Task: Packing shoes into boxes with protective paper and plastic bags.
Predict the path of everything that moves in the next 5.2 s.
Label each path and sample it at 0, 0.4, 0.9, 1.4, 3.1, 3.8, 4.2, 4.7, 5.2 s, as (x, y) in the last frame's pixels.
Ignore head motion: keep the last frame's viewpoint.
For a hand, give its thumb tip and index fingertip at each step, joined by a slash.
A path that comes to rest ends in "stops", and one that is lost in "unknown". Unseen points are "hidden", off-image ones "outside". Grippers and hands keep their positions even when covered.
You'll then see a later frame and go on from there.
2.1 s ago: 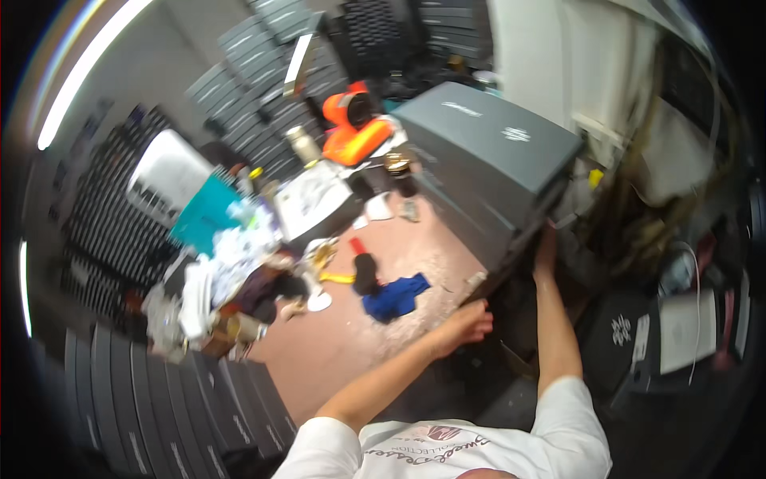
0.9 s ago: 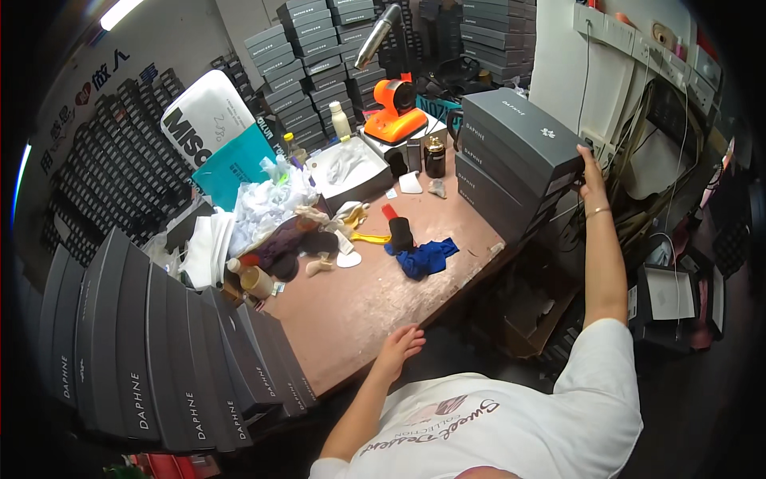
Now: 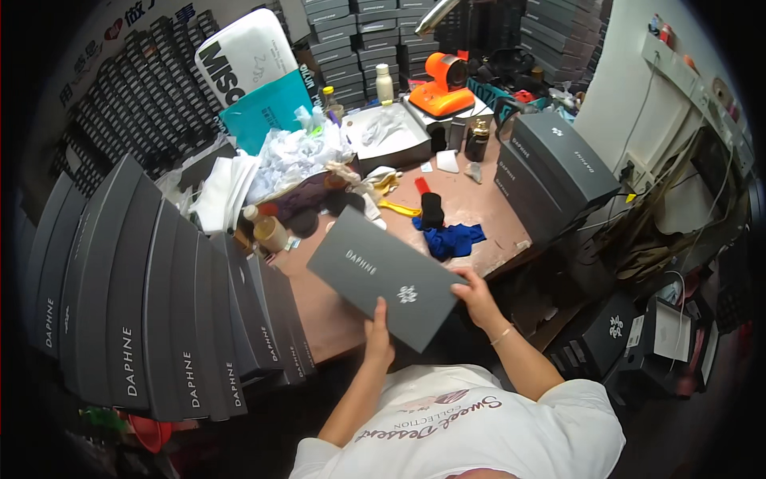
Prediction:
grey DAPHNE shoebox lid: (385, 275) (368, 269) (300, 302) (278, 313) stops
grey shoebox base: (388, 291) (383, 289) (364, 275) stops
crumpled white shoe bag: hidden hidden hidden (377, 265) (350, 267) (352, 297) (345, 293) (351, 290) (353, 307)
striped translucent wrapping paper: hidden hidden (372, 265) (406, 234) stops
left hand: (383, 298)/(384, 292) (354, 299)/(344, 293) (344, 326)/(333, 312) (433, 352)/(428, 331) (341, 289)/(301, 278) (321, 279)/(344, 275) (312, 282)/(331, 280) (312, 269)/(317, 258) (373, 325)/(312, 306)
right hand: (457, 283)/(453, 276) (420, 266)/(414, 277) (402, 299)/(385, 267) (382, 269)/(374, 248) (404, 283)/(405, 261) (389, 285)/(376, 239) (387, 276)/(388, 276) (372, 251)/(375, 253) (367, 281)/(370, 278)

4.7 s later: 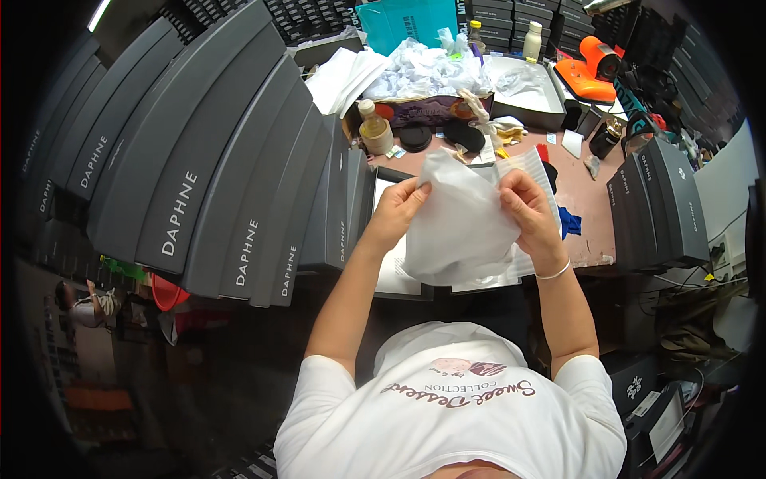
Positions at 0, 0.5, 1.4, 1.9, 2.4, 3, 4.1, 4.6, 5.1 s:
crumpled white shoe bag: (458, 222) (456, 239) (468, 236) (473, 253) (481, 234) (466, 243) (484, 257) (593, 317) hidden
black slingback shoe: hidden hidden hidden hidden hidden (499, 301) hidden (501, 225) (501, 225)
left hand: (426, 184)/(432, 175) (460, 266)/(411, 220) (462, 212)/(456, 221) (467, 224)/(464, 221) (424, 224)/(396, 197) (387, 183)/(401, 178) (425, 170)/(441, 170) (409, 168)/(412, 166) (345, 93)/(334, 87)
right hand: (502, 193)/(502, 196) (490, 220)/(490, 218) (504, 260)/(490, 237) (495, 273)/(481, 242) (487, 266)/(486, 250) (507, 270)/(501, 265) (530, 283)/(520, 277) (603, 325)/(595, 326) (543, 341)/(540, 342)

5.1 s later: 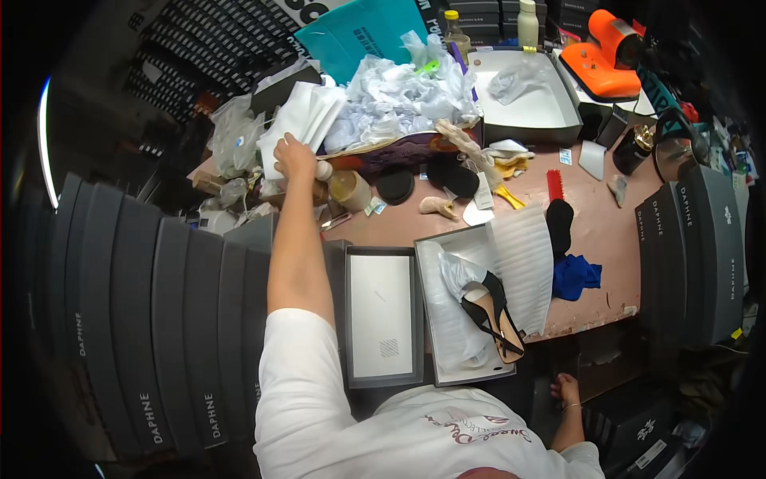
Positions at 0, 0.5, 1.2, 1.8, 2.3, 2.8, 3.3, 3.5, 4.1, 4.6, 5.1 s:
smooth white shoe bag: (305, 120) (301, 123) (281, 102) (436, 308) (426, 333) (432, 315) (432, 281) (440, 290) (465, 301) (367, 324) (466, 263)
black slingback shoe: (491, 314) (491, 314) (491, 314) (491, 314) (491, 314) (567, 331) (471, 378) (474, 380) hidden hidden hidden
left hand: (303, 144)/(291, 139) (293, 135)/(289, 140) (239, 109)/(235, 99) (371, 348)/(363, 335) (376, 369)/(382, 354) (378, 305)/(374, 291) (418, 335)/(426, 321) (439, 342)/(447, 330) (484, 413)/(493, 412) (363, 359)/(361, 329) (470, 303)/(458, 278)
right hand: (560, 374)/(558, 373) (550, 371)/(549, 368) (600, 356)/(599, 351) (418, 341)/(414, 328) (460, 350)/(458, 322) (569, 376)/(564, 332) (508, 369)/(483, 376) (511, 374)/(484, 381) (491, 327)/(468, 315) (437, 410)/(429, 391) (472, 311)/(490, 280)

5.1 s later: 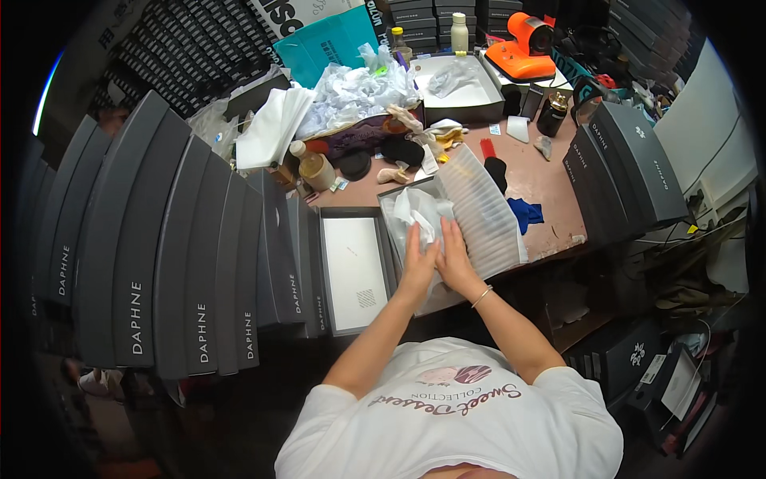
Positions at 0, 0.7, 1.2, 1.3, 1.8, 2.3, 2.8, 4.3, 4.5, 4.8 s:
grey DAPHNE shoebox lid: (357, 269) (369, 253) (431, 240) (434, 242) (432, 255) (657, 135) stops
grey shoebox base: (427, 243) (427, 243) (435, 253) (437, 256) (428, 267) (640, 158) stops
grey DAPHNE shoebox lid: (123, 234) (123, 234) (123, 234) (123, 234) (123, 234) (123, 234) (123, 234) (410, 258) (418, 258) (385, 234)
grey shoebox base: (174, 249) (174, 249) (174, 249) (174, 249) (174, 249) (174, 249) (174, 249) (412, 275) (418, 272) (432, 255)
striped translucent wrapping paper: (481, 210) (411, 236) hidden hidden hidden hidden hidden hidden hidden hidden
left hand: (432, 242)/(417, 227) (388, 313)/(367, 299) (435, 281)/(418, 250) (415, 266)/(391, 246) (408, 288)/(408, 279) (548, 305)/(563, 255) (426, 323)/(422, 299) (400, 300)/(392, 283) (386, 287)/(387, 278) (346, 276)/(338, 256)
right hand: (435, 252)/(445, 223) (409, 269)/(399, 238) (459, 243)/(464, 229) (460, 248)/(468, 234) (461, 273)/(465, 264) (698, 168)/(684, 164) (580, 85)/(575, 50) (459, 261)/(457, 258) (452, 254)/(452, 262) (415, 246)/(409, 251)

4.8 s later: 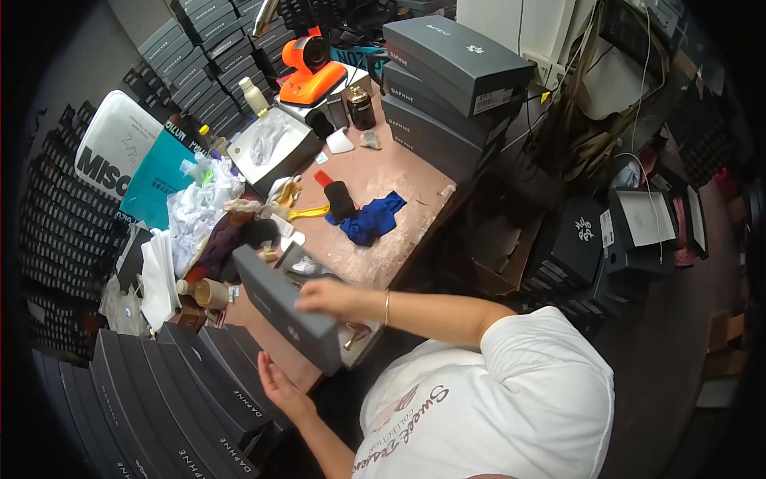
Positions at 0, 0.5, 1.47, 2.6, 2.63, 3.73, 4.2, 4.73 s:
grey DAPHNE shoebox lid: (285, 309) (284, 347) (289, 335) stops
black gold-heeled shoe with buckle: (345, 326) (345, 326) (314, 290) (287, 325) (286, 327) (351, 378) (324, 373) (294, 363)
black polishing sponge: (340, 200) (340, 200) (340, 200) (239, 271) (241, 271) (356, 393) (362, 387) (350, 359)
left hand: (275, 365)/(260, 353) (283, 374)/(266, 358) (312, 330)/(308, 315) (289, 334)/(293, 314) (289, 335)/(292, 316) (322, 394)/(353, 365) (294, 383)/(320, 365) (261, 377)/(286, 350)
right hand: (298, 308)/(301, 313) (466, 88)/(458, 56) (347, 311)/(328, 279) (240, 268)/(229, 264) (242, 269)/(233, 265) (368, 400)/(354, 403) (364, 382)/(349, 384) (366, 364)/(342, 364)

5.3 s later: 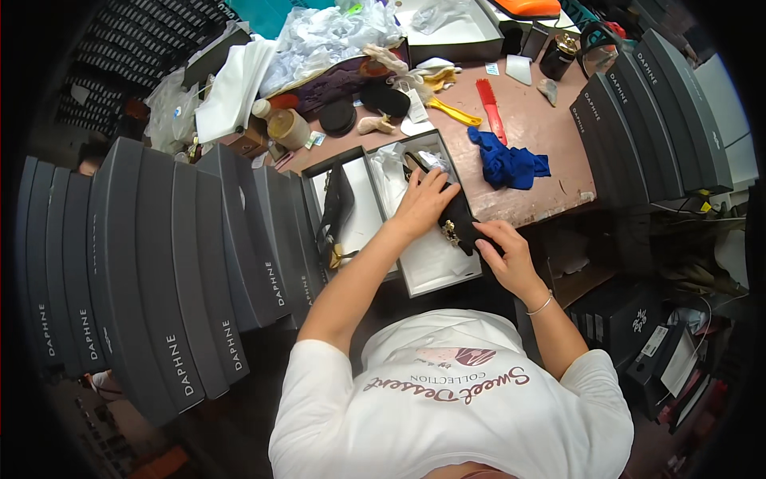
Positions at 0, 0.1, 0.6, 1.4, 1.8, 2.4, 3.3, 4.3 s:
black gold-heeled shoe with buckle: (450, 213) (448, 210) (337, 140) (361, 229) (357, 253) (384, 287) (368, 250) (400, 253)
black polishing sponge: (483, 237) (487, 230) (491, 212) (339, 101) (337, 182) (381, 286) (470, 171) (470, 171)
left hand: (434, 203)/(454, 184) (436, 195)/(456, 182) (333, 122)/(353, 107) (376, 222)/(399, 249) (368, 237)/(389, 256) (404, 279)/(421, 286) (377, 277)/(376, 264) (418, 292)/(386, 257)
right hand: (481, 243)/(479, 226) (495, 242)/(494, 224) (500, 219)/(497, 204) (335, 105)/(332, 93) (345, 186)/(342, 182) (391, 301)/(384, 293) (411, 213)/(397, 188) (416, 285)/(399, 241)

